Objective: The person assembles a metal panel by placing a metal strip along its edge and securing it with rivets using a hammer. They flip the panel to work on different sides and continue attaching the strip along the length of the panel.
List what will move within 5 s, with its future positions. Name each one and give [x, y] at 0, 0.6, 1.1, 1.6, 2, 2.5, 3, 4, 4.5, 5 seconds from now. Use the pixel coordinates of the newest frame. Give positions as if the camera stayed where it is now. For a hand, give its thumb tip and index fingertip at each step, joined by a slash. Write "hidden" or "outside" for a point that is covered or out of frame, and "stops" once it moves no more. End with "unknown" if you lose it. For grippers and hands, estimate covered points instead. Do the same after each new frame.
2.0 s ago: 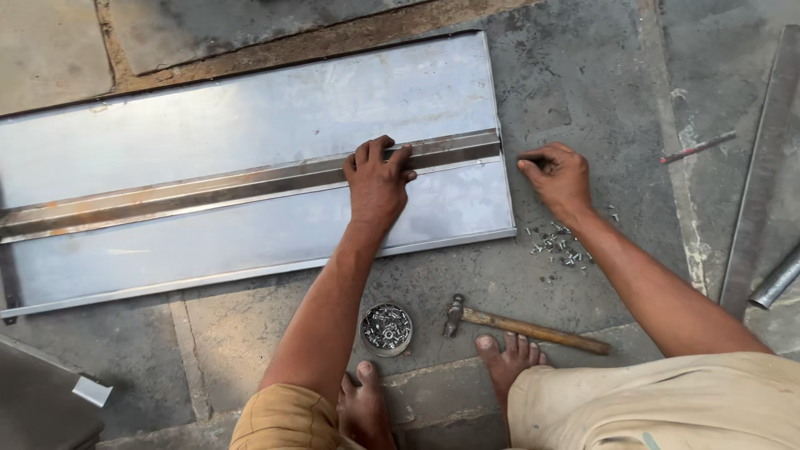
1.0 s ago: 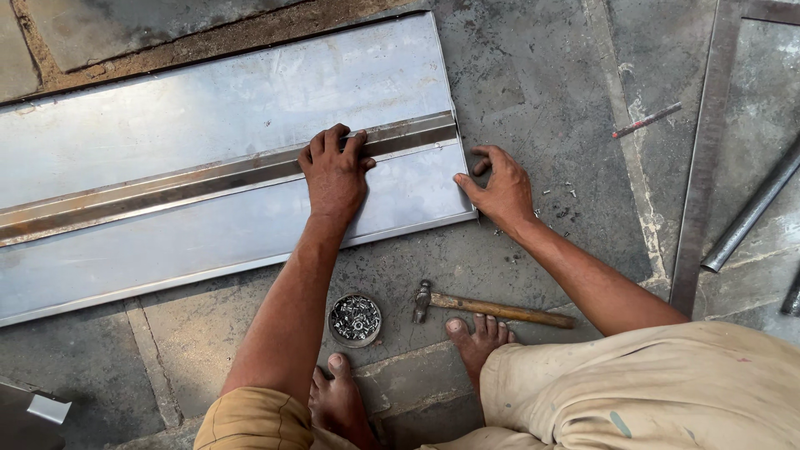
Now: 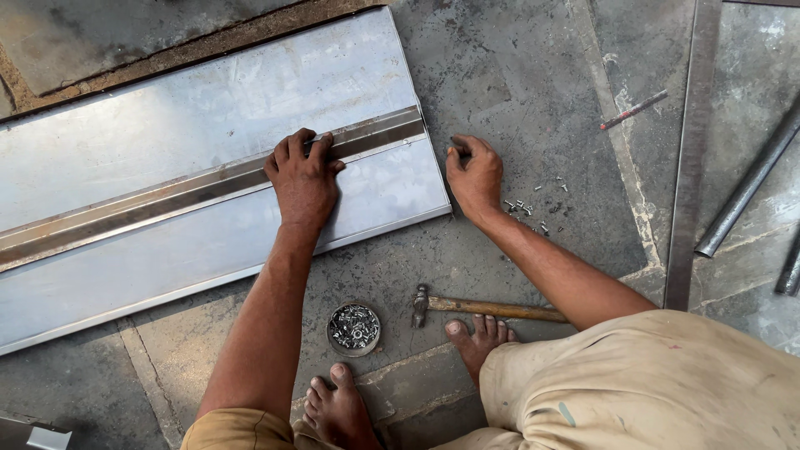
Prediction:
ball-peen hammer with wooden handle: [481, 306] [481, 306] [481, 306] [481, 306] [481, 306] [481, 306] [489, 194] [476, 158] [486, 151] [452, 259]
small dark metal block: [460, 149] [450, 153] [448, 167] [459, 163] [464, 161] hidden hidden hidden hidden hidden
left hand: [342, 166]/[329, 140] [343, 165]/[329, 140] [343, 165]/[331, 138] [354, 162]/[342, 135] [360, 162]/[348, 134] [361, 159]/[348, 133] stops
right hand: [445, 142]/[451, 127] [429, 147]/[434, 137] [435, 164]/[439, 159] [445, 162]/[449, 157] [449, 160]/[453, 156] [481, 317]/[498, 291] [508, 240]/[509, 208] [493, 195]/[501, 155] [495, 194]/[506, 159] [476, 282]/[470, 277]

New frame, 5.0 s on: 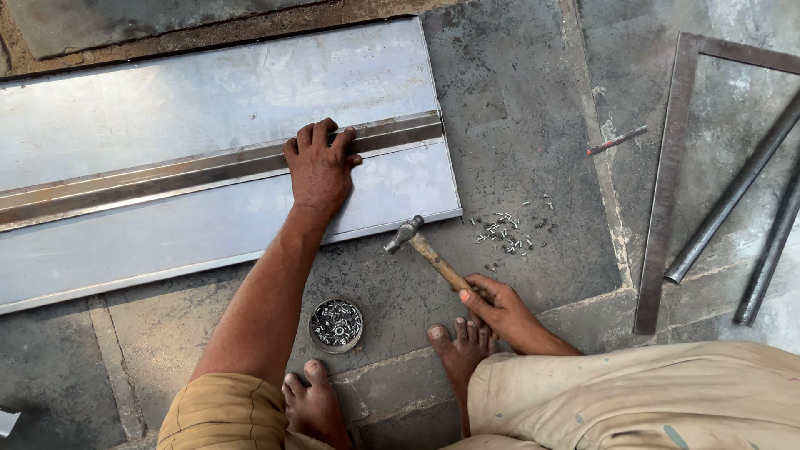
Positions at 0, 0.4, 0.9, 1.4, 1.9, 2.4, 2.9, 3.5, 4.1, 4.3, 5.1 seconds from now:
ball-peen hammer with wooden handle: [441, 266] [443, 323] [443, 323] [443, 323] [443, 323] [443, 323] [437, 305] [727, 92] [502, 159] [502, 160] [588, 145]
small metal nut: hidden hidden [434, 177] [433, 146] [431, 146] [425, 139] [425, 139] [425, 139] [425, 139] [425, 139] hidden
left hand: [358, 159]/[351, 133] [360, 161]/[350, 133] [362, 164]/[353, 138] [363, 165]/[354, 139] [362, 163]/[352, 138] [359, 160]/[349, 133] [358, 149]/[350, 127] [354, 151]/[346, 127] [356, 152]/[349, 128] [352, 149]/[348, 132] [397, 128]/[386, 126]
right hand: [462, 292]/[456, 288] [461, 238]/[452, 232] [447, 183]/[437, 174] [430, 153]/[435, 140] [421, 149]/[425, 134] [433, 164]/[444, 144] [472, 324]/[483, 312] [618, 211]/[612, 199] [504, 224]/[514, 235] [504, 217]/[511, 234] [524, 147]/[529, 153]

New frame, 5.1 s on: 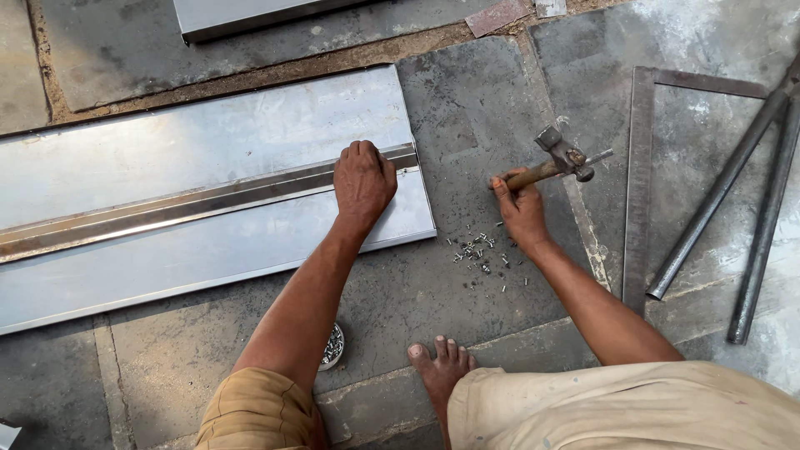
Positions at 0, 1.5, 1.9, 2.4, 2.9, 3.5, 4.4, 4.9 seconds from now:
ball-peen hammer with wooden handle: [548, 169] [460, 169] [444, 218] [440, 216] [412, 347] stops
long sheet metal panel: [210, 196] [210, 196] [210, 196] [210, 196] [210, 196] [210, 196] [309, 193] [304, 187]
left hand: [383, 162]/[373, 161] [356, 195]/[345, 179] [358, 198]/[346, 186] [358, 201]/[349, 189] [337, 172]/[335, 175] [355, 230]/[346, 223] [349, 260]/[368, 244] [364, 255]/[380, 245]
right hand: [496, 174]/[502, 180] [486, 240]/[498, 249] [460, 254]/[474, 254] [463, 259]/[479, 264] [462, 354]/[471, 359] [534, 256]/[528, 245] [518, 262]/[518, 253] [521, 264]/[523, 255]

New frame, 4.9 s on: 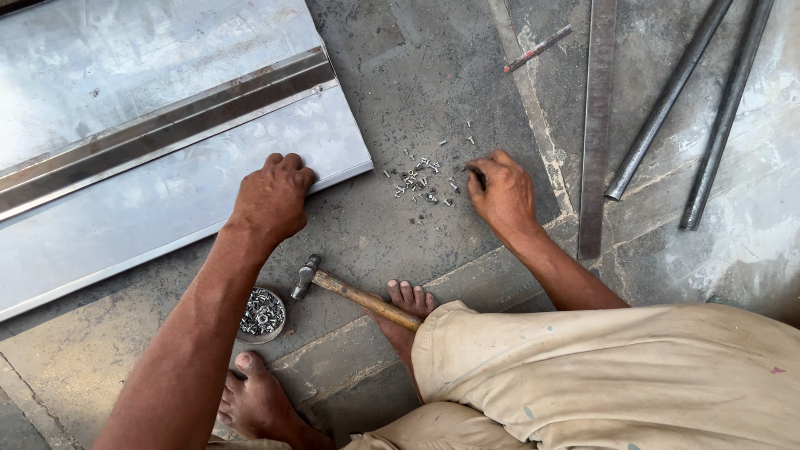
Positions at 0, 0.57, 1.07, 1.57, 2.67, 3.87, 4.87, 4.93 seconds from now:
long sheet metal panel: [162, 131] [135, 128] [149, 136] [339, 21] [365, 11] [386, 33] [380, 57] [377, 50]
long rusty metal strip: [168, 131] [147, 142] [155, 139] [362, 22] [400, 8] [402, 24] [363, 49] [361, 45]
left hand: [290, 199]/[309, 183] [270, 220]/[245, 185] [185, 244]/[186, 231] [403, 110]/[384, 102] [220, 150]/[185, 162] [263, 118]/[215, 122] [239, 135]/[214, 168] [238, 132]/[212, 166]
right hand: [472, 179]/[473, 169] [416, 160]/[419, 148] [392, 123]/[403, 118] unknown

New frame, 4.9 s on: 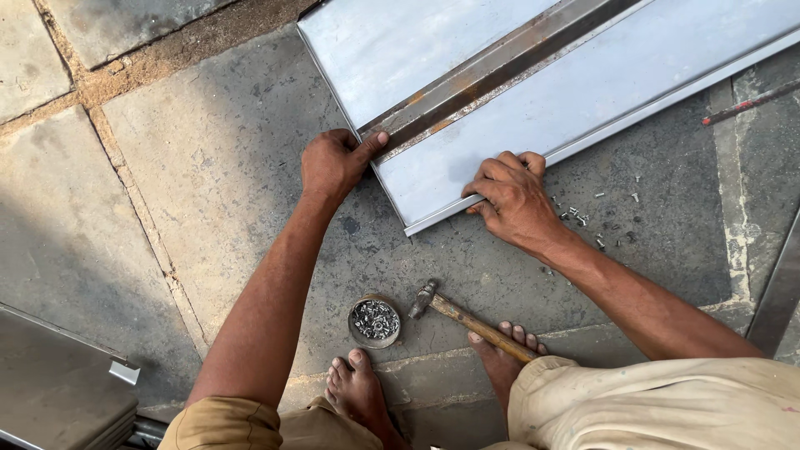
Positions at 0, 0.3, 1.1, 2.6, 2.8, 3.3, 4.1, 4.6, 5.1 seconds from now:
ball-peen hammer with wooden handle: [471, 323] [471, 323] [471, 323] [396, 202] [425, 189] [433, 180] [422, 194] [428, 184] [424, 166]
long sheet metal panel: [544, 65] [543, 55] [541, 65] [550, 52] [549, 46] [553, 47] [545, 53] [544, 56] [546, 61]
long rusty metal strip: [519, 49] [529, 47] [539, 52] [545, 38] [546, 36] [549, 35] [542, 46] stops
left hand: [388, 140]/[359, 167] [382, 145]/[357, 170] [369, 156]/[343, 176] [375, 137]/[347, 143] [379, 137]/[344, 142] [381, 139]/[343, 143] [385, 143]/[346, 148] [386, 142]/[347, 151] [384, 142]/[350, 153]
right hand: [475, 207]/[467, 199] [464, 214]/[460, 207] [446, 232]/[440, 213] [442, 229]/[434, 185] [466, 223]/[462, 179] [471, 213]/[480, 177] [470, 226]/[468, 184] [463, 211]/[483, 201] [461, 201]/[484, 205]

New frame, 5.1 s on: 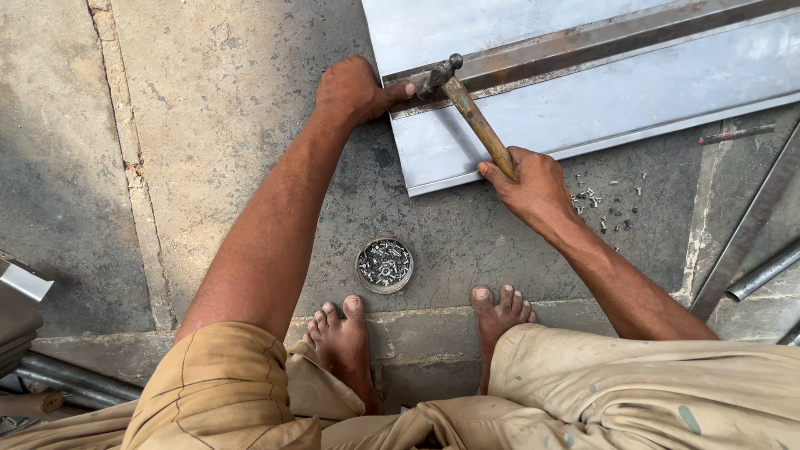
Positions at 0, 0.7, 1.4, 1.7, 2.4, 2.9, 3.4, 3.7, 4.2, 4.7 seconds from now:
ball-peen hammer with wooden handle: [475, 120] [482, 117] [493, 139] [467, 150] [502, 146] [502, 146] [502, 146] [502, 146] [502, 146] [517, 151]
long sheet metal panel: [594, 60] [591, 61] [608, 48] [614, 45] [583, 52] [586, 59] [581, 57] [585, 55] [591, 56] [652, 32]
long rusty metal strip: [594, 45] [591, 46] [609, 38] [615, 33] [583, 48] [586, 51] [581, 50] [585, 47] [591, 48] [662, 26]
small metal nut: hidden hidden hidden hidden hidden hidden [452, 107] [447, 114] [430, 119] [424, 114]
left hand: [418, 95]/[373, 98] [416, 97]/[368, 95] [415, 92]/[364, 82] [414, 91]/[365, 86] [413, 96]/[378, 111] [419, 99]/[385, 108] [419, 100]/[393, 113] stops
right hand: [481, 170]/[498, 181] [492, 176]/[505, 154] [496, 184]/[511, 146] [480, 188]/[490, 149] [388, 135]/[386, 126] [377, 128]/[386, 126] [444, 115]/[450, 110] [446, 124]/[454, 112] [429, 128]/[437, 117] [492, 155]/[519, 135]

